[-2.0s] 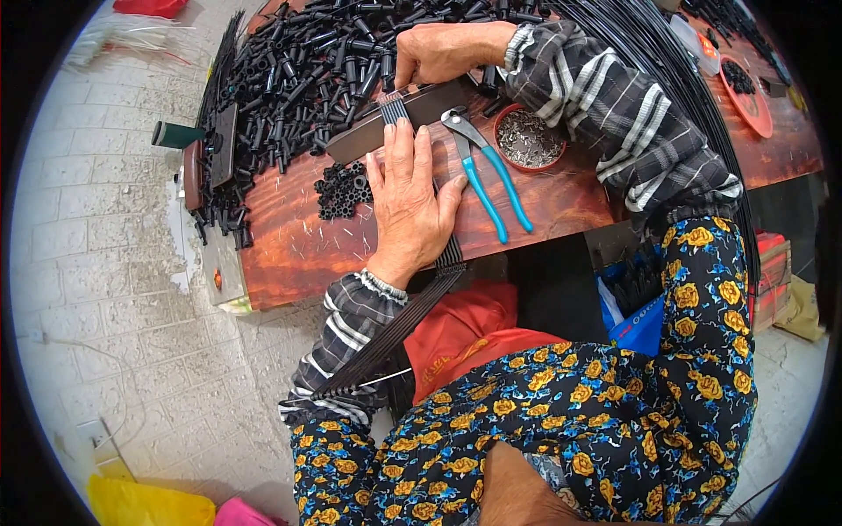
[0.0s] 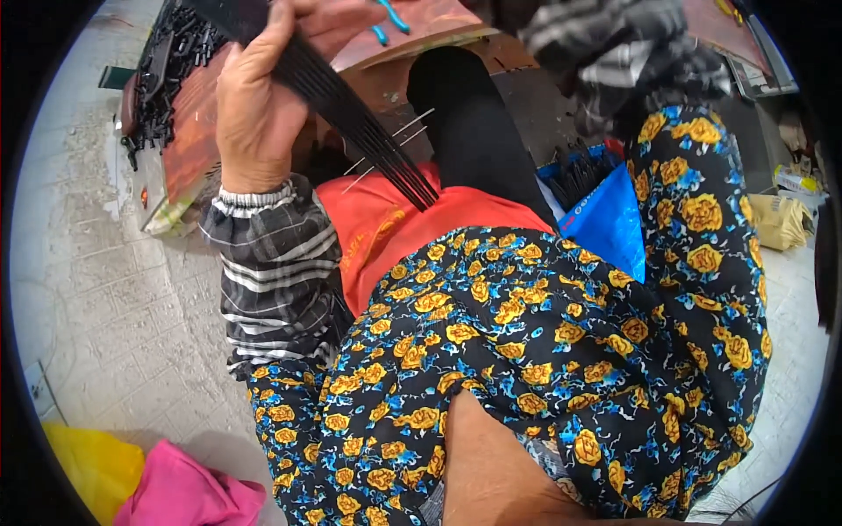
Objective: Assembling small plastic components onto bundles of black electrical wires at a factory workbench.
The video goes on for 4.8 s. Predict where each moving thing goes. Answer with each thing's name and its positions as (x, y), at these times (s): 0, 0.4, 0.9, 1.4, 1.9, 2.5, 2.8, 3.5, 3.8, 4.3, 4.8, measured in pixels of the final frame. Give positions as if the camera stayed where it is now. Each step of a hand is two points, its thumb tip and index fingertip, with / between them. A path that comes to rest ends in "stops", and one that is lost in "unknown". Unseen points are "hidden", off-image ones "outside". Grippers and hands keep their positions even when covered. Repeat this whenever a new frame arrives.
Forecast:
bundle of thin black ribs threaded with wire: (309, 76) (274, 46) (334, 6) (376, 65) (371, 92) (356, 107) (344, 112) (305, 105) (335, 103) (372, 163) (363, 169)
left hand: (266, 17)/(304, 8) (184, 59)/(198, 44) (315, 68)/(348, 59) (372, 134)/(375, 103) (411, 189)/(420, 179) (426, 216)/(429, 201) (426, 225)/(425, 220) (214, 16)/outside (189, 177)/(226, 30) (280, 109)/(302, 96) (252, 120)/(284, 99)

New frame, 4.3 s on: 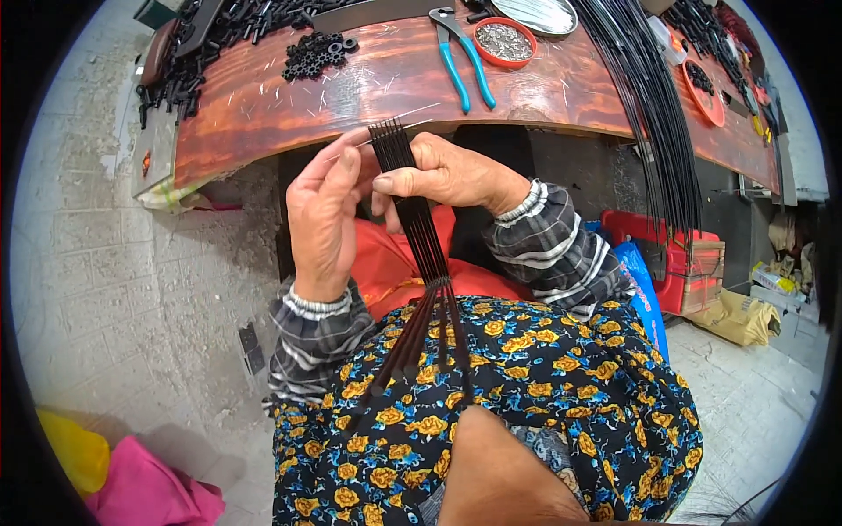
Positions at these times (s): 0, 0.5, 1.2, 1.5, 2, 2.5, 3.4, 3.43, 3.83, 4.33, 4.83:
bundle of thin black ribs threaded with wire: (420, 230) (414, 238) (414, 235) (413, 240) (415, 235) (416, 236) (415, 234) (414, 233) (415, 222) (414, 207) (416, 216)
left hand: (344, 147)/(366, 136) (310, 149)/(347, 133) (314, 139)/(362, 124) (340, 154)/(360, 141) (358, 157)/(358, 144) (352, 161)/(352, 148) (254, 130)/(259, 119) (244, 123)/(248, 112) (235, 26)/(240, 19) (262, 20)/(282, 8) (240, 63)/(255, 48)
right hand: (379, 187)/(382, 208) (366, 187)/(372, 213) (369, 197)/(377, 218) (366, 200)/(375, 222) (371, 191)/(372, 209) (375, 189)/(375, 212) (381, 188)/(380, 210) (381, 187)/(380, 209) (386, 174)/(386, 204) (387, 157)/(387, 192) (389, 171)/(387, 196)

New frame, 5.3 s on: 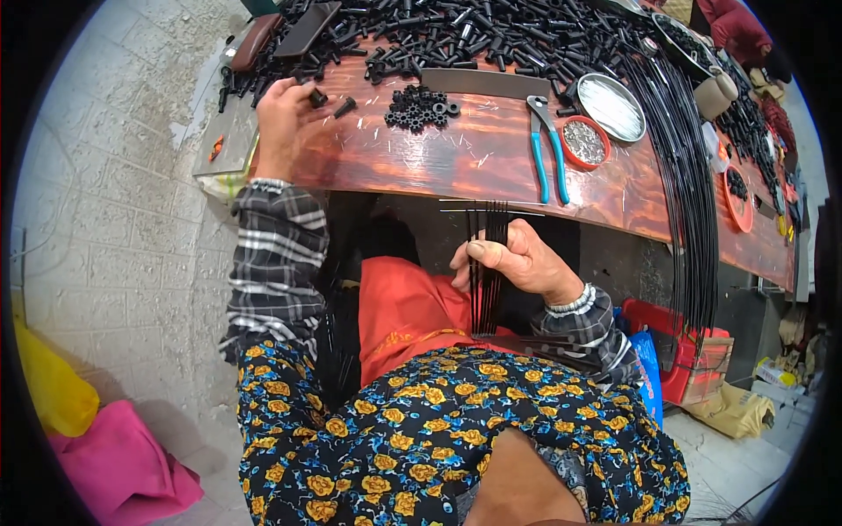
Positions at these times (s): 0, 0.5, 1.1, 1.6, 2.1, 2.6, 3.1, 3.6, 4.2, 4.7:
short black plastic cap: (345, 108) (368, 127) (403, 158) (433, 183) (433, 182) (429, 182) (430, 182) (437, 182) (441, 181) (447, 179)
long black plastic sleeve: (316, 97) (328, 92) (372, 177) (404, 211) (403, 206) (400, 207) (404, 209) (409, 212) (410, 212) (412, 230)
left hand: (305, 89)/(300, 84) (345, 92)/(330, 92) (396, 154)/(400, 133) (422, 186)/(427, 159) (420, 180)/(427, 157) (415, 179)/(426, 155) (421, 185)/(428, 154) (427, 191)/(432, 159) (430, 191)/(431, 162) (436, 200)/(442, 170)
right hand: (469, 250)/(459, 268) (464, 254)/(456, 274) (458, 254)/(451, 275) (457, 249)/(448, 270) (457, 248)/(448, 267) (460, 250)/(452, 270) (460, 247)/(452, 267) (460, 243)/(452, 263) (460, 241)/(455, 263) (458, 235)/(452, 259)

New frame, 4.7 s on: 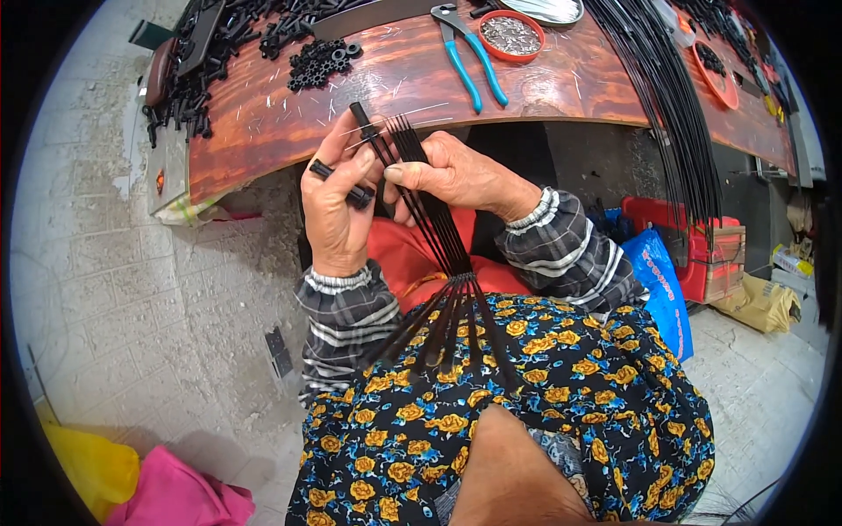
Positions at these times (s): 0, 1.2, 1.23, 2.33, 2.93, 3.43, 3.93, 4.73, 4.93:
short black plastic cap: (362, 120) (358, 124) (359, 124) (361, 128) (366, 129) (361, 136) (361, 127) (385, 116) (387, 116)
long black plastic sleeve: (341, 184) (346, 179) (347, 179) (355, 181) (354, 184) (353, 186) (348, 181) (343, 189) (308, 152)
left hand: (354, 145)/(356, 113) (351, 136)/(349, 120) (351, 136)/(349, 120) (353, 139)/(359, 123) (353, 147)/(348, 118) (352, 149)/(341, 112) (349, 144)/(341, 114) (334, 159)/(342, 135) (290, 143)/(301, 118)
right hand: (388, 174)/(395, 201) (385, 153)/(381, 165) (385, 153)/(380, 165) (395, 155)/(423, 183) (398, 158)/(420, 183) (398, 160)/(413, 183) (389, 153)/(375, 133) (404, 149)/(386, 136) (408, 146)/(394, 149)

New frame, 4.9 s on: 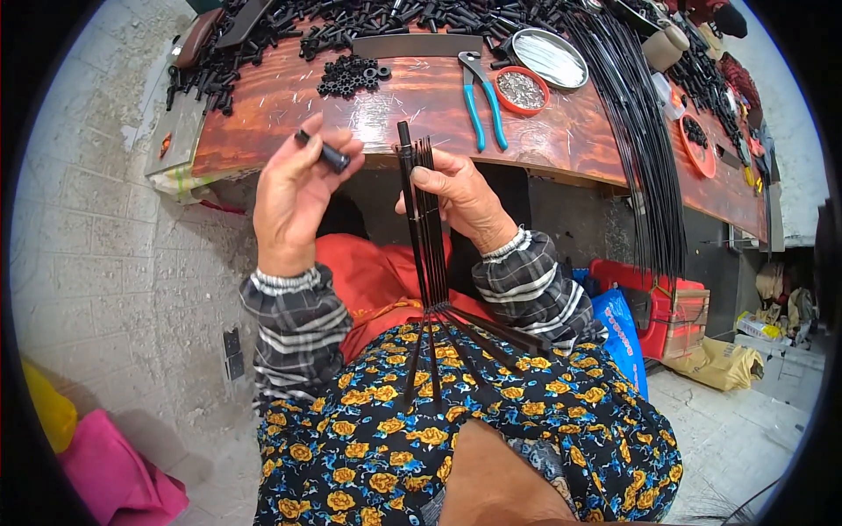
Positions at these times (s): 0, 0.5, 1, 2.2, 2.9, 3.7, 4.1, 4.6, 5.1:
long black plastic sleeve: (324, 151) (387, 109) (389, 112) (395, 120) (397, 115) (401, 115) (401, 117) (400, 114) (389, 124)
left hand: (312, 137)/(325, 120) (378, 92)/(391, 80) (392, 103)/(399, 94) (396, 116)/(409, 82) (401, 156)/(416, 107) (410, 155)/(421, 107) (410, 156)/(425, 113) (405, 151)/(422, 106) (396, 155)/(401, 104)

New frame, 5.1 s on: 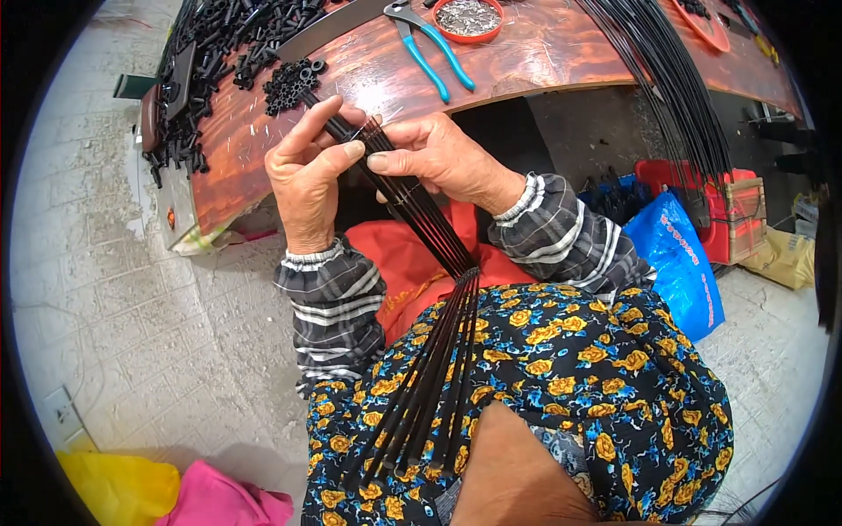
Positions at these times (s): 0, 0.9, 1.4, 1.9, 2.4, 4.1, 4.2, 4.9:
bundle of thin black ribs threaded with wire: (435, 233) (433, 235) (434, 234) (435, 230) (438, 232) (386, 203) stops
long black plastic sleeve: (333, 122) (334, 118) (350, 107) (355, 104) (360, 105) (316, 114) stops
left hand: (354, 149)/(336, 96) (357, 163)/(334, 98) (362, 152)/(351, 85) (362, 147)/(356, 82) (369, 148)/(365, 88) (335, 126)/(329, 121) (335, 126)/(328, 121) (327, 135)/(313, 119)
right hand: (374, 160)/(369, 166) (379, 169)/(365, 165) (392, 154)/(377, 152) (394, 149)/(386, 152) (405, 154)/(384, 147) (347, 158)/(327, 120) (347, 158)/(328, 120) (364, 155)/(396, 162)

